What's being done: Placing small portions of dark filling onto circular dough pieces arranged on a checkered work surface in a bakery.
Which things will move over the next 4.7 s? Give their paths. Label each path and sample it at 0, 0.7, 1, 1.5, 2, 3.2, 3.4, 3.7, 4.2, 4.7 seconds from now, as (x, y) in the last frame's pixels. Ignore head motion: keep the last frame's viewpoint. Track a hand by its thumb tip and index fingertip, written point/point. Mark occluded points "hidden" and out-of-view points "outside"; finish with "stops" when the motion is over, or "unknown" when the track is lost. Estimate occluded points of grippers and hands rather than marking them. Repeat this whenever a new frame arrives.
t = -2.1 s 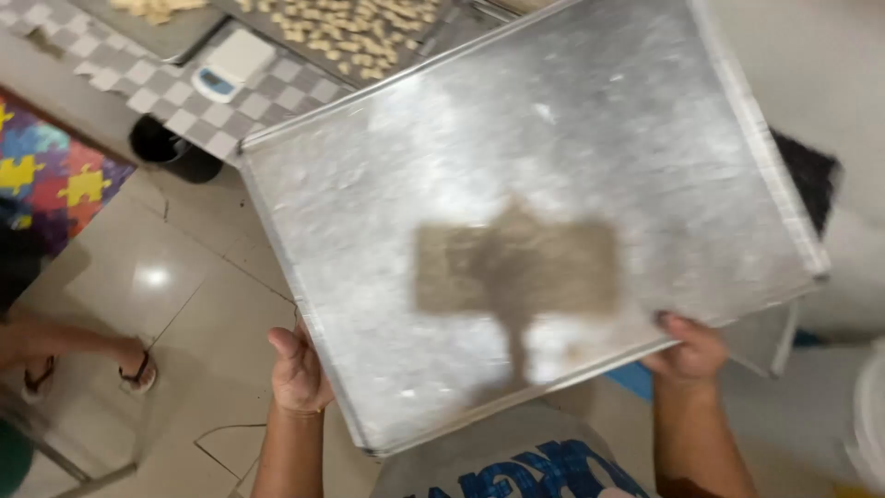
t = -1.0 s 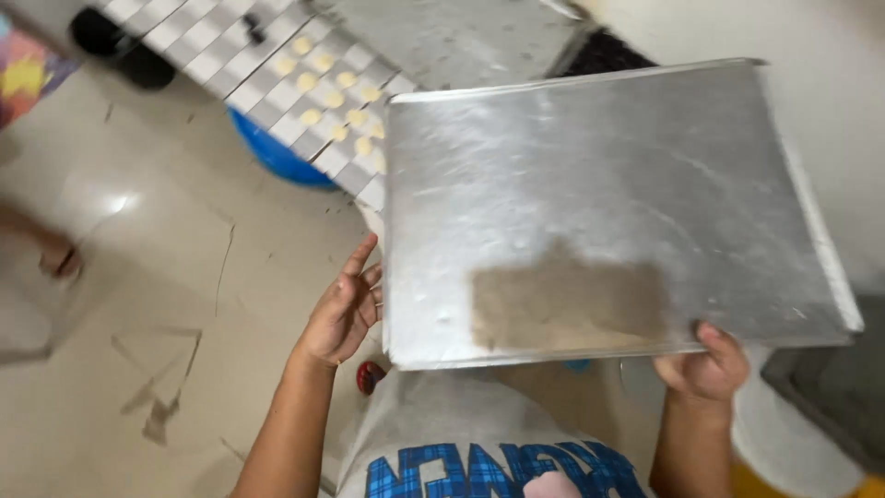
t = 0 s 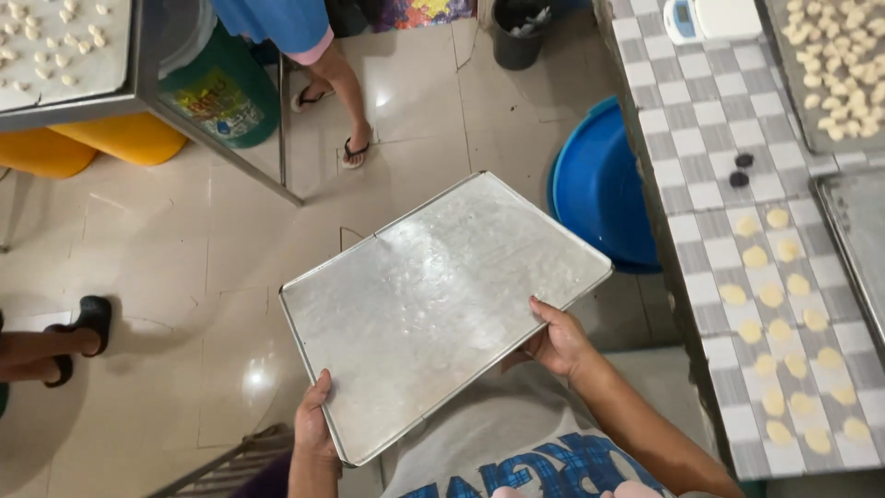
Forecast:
empty metal baking tray: (440, 311) (451, 221) (431, 212) (496, 314) outside outside outside outside outside outside
left hand: (327, 374)/(349, 366) (372, 216)/(376, 219) (349, 207)/(356, 213) (447, 243)/(450, 251) (563, 364)/(551, 355) outside outside outside outside outside
right hand: (530, 300)/(520, 298) (535, 231)/(522, 234) (515, 221)/(502, 225) (544, 383)/(536, 375) outside outside outside outside outside outside

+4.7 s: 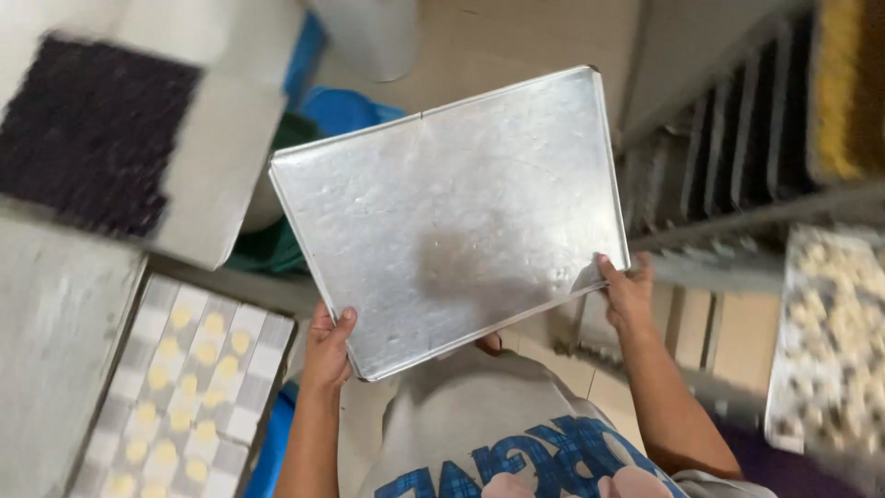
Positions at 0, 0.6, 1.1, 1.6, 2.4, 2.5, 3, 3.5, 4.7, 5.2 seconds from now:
empty metal baking tray: (449, 221) (349, 364) outside outside outside outside outside outside outside outside
left hand: (354, 306)/(345, 291) outside outside outside outside outside outside outside outside outside
right hand: (599, 253)/(637, 250) (396, 393)/(357, 369) (323, 402)/(284, 406) outside outside outside outside outside outside outside

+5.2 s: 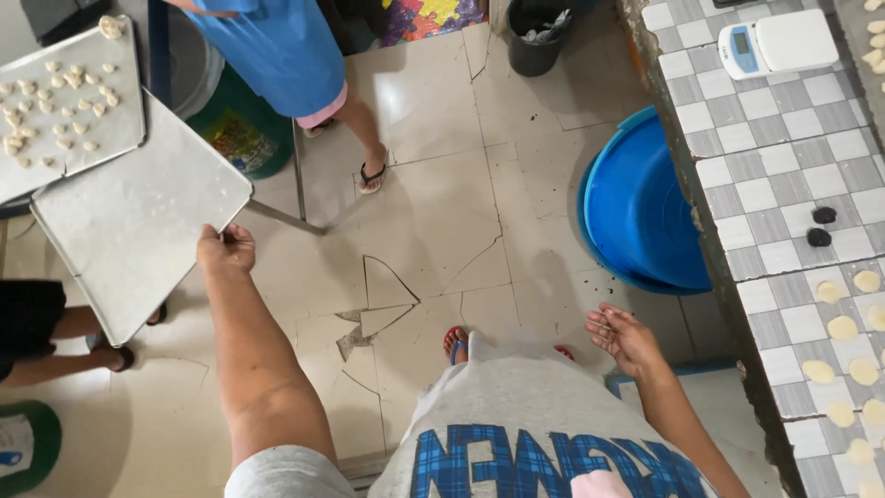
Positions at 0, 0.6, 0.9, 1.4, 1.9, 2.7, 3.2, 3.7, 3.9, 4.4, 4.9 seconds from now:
empty metal baking tray: (138, 219) (164, 178) (157, 154) (159, 147) (157, 144) hidden hidden hidden hidden hidden hidden
dark filling piece: (819, 238) (819, 238) (819, 238) (819, 238) (819, 238) (819, 238) (819, 238) (875, 276) (877, 275) (866, 281) (866, 281)
dark filling piece: (824, 216) (824, 216) (824, 216) (824, 216) (824, 216) (824, 216) (824, 216) (824, 216) (845, 243) outside (883, 314)
left hand: (204, 229)/(219, 228) (238, 192)/(254, 185) (238, 155)/(249, 151) (231, 156)/(245, 153) (202, 140)/(222, 142) unknown
right hand: (608, 312)/(601, 307) (598, 315)/(594, 309) (587, 308)/(584, 302) (588, 307)/(585, 303) (602, 307)/(597, 304) (617, 303)/(613, 298) (808, 259)/(837, 250) (870, 273)/outside outside outside outside

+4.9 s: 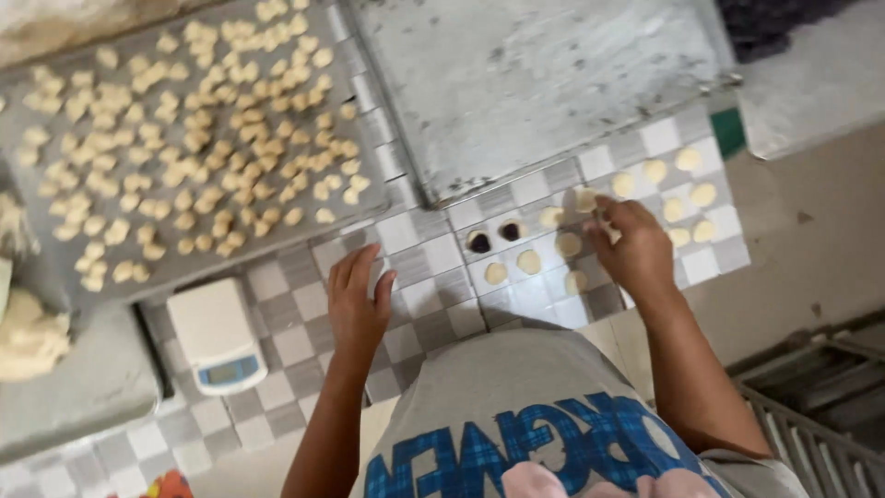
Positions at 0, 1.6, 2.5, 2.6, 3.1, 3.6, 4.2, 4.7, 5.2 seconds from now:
small clump of dark filling: hidden hidden hidden hidden hidden hidden (784, 71) (740, 137) (729, 148)
small clump of dark filling: hidden hidden hidden hidden hidden hidden hidden (686, 166) (652, 175)
left hand: (391, 271)/(376, 247) outside outside outside (747, 85)/(769, 44) (745, 66)/(760, 52) (751, 81)/(758, 78) (677, 153)/(670, 136) (646, 177)/(649, 159)

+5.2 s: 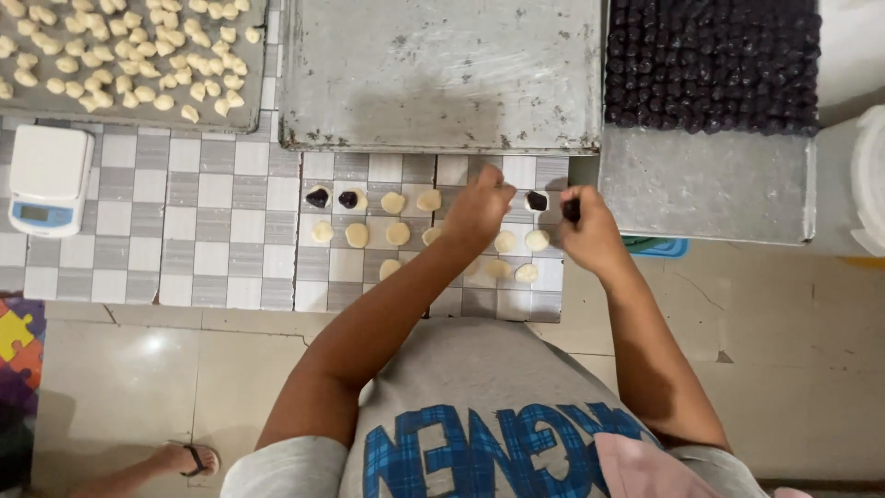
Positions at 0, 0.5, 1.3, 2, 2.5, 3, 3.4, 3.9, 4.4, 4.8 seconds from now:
small clump of dark filling: (571, 209) (539, 241) stops
handful of dark filling pieces: hidden hidden (791, 135) (770, 140) (754, 141) (752, 146) (753, 147) (525, 259) (439, 232) (466, 232)
left hand: (501, 210)/(506, 193) (476, 209)/(462, 194) (464, 225)/(460, 205) (500, 245)/(502, 225) (508, 251)/(507, 234) (509, 259)/(509, 241) (524, 258)/(526, 239) (503, 226)/(533, 232) (457, 241)/(451, 220) (473, 243)/(468, 219)
right hand: (559, 224)/(562, 200) (532, 250)/(541, 233) (785, 138)/(843, 112) (753, 145)/(778, 127) (734, 140)/(774, 116) (737, 143)/(762, 132) (744, 150)/(764, 129) (542, 240)/(550, 222) (502, 243)/(508, 232) (524, 260)/(530, 238)

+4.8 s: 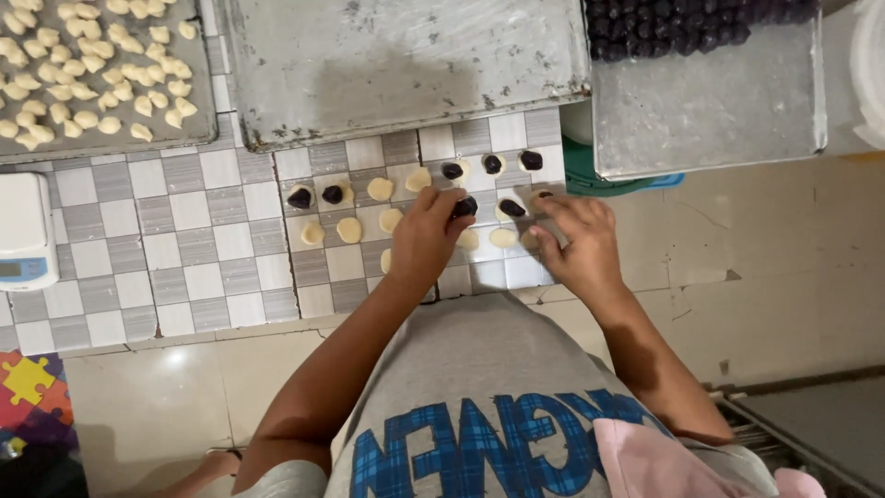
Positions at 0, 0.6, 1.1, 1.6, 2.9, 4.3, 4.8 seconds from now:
handful of dark filling pieces: (463, 208) (438, 216) stops
handful of dark filling pieces: hidden hidden (737, 45) (716, 47) (476, 243) (405, 183) (410, 194)
left hand: (473, 218)/(463, 194) (507, 248)/(506, 233) (499, 246)/(492, 228) (507, 214)/(504, 198) (437, 221)/(471, 210) (417, 199)/(402, 178) (416, 220)/(417, 201)
right hand: (530, 228)/(533, 204) (525, 247)/(533, 227) (707, 54)/(764, 20) (691, 53)/(722, 31) (470, 233)/(474, 208) (515, 202)/(513, 178) (537, 170)/(535, 144)

